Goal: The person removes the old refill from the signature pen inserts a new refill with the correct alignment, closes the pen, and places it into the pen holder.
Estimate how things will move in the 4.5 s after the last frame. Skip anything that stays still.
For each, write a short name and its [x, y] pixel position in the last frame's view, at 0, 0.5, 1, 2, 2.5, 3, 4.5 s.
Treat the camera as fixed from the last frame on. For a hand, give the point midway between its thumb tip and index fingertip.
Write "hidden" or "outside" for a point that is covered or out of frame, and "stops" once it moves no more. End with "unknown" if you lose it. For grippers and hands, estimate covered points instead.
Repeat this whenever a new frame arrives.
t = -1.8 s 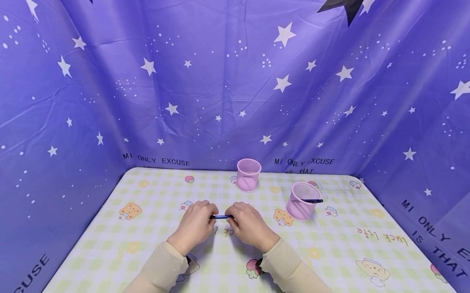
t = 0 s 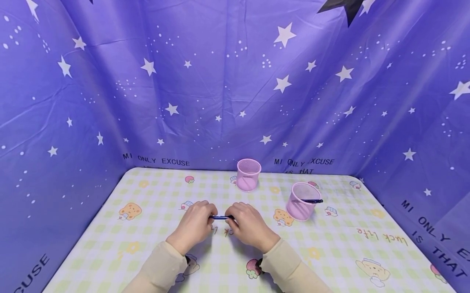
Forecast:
right hand: [232, 220] [231, 221] [230, 222] [233, 217] [237, 212] [242, 206] [254, 200]

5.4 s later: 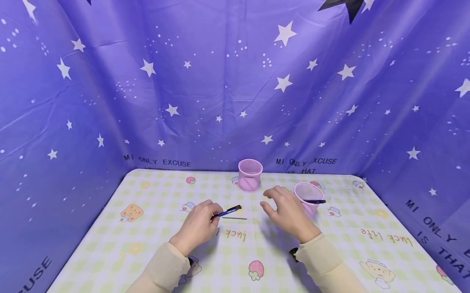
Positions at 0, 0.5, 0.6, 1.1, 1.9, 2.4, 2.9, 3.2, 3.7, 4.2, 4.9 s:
blue and black pen: [225, 212] [226, 211] [227, 211] [228, 210] [231, 211] [232, 210] [233, 209] [234, 209] [235, 209] [237, 209] [242, 208]
left hand: [226, 217] [227, 216] [227, 216] [229, 215] [232, 216] [233, 216] [235, 215] [235, 216] [236, 215] [238, 215] [244, 214]
right hand: [269, 200] [275, 200] [277, 200] [284, 200] [301, 197] [309, 195] [316, 192] [319, 192] [326, 192] [328, 194] [324, 198]

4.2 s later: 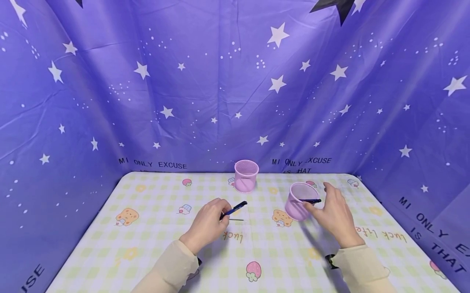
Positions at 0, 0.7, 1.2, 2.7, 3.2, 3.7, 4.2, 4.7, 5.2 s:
blue and black pen: [233, 210] [238, 209] [241, 209] [260, 203] [269, 198] [275, 192] [280, 188] [282, 186] [286, 182]
left hand: [235, 216] [240, 215] [244, 214] [264, 209] [273, 203] [279, 198] [285, 193] [286, 191] [292, 187]
right hand: [323, 193] [320, 197] [317, 198] [313, 200] unknown

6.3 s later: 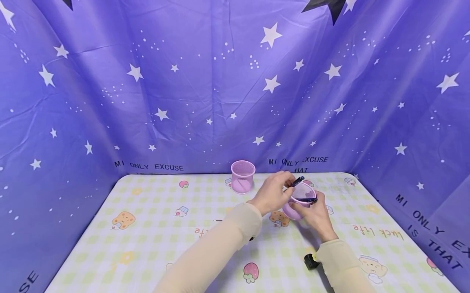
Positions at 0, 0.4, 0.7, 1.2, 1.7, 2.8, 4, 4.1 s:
blue and black pen: [293, 185] [296, 187] [299, 187] [302, 185] [297, 182] [295, 192] [294, 197] [293, 198]
left hand: [301, 186] [305, 188] [306, 188] [310, 187] [305, 181] [302, 192] [298, 197] [297, 197]

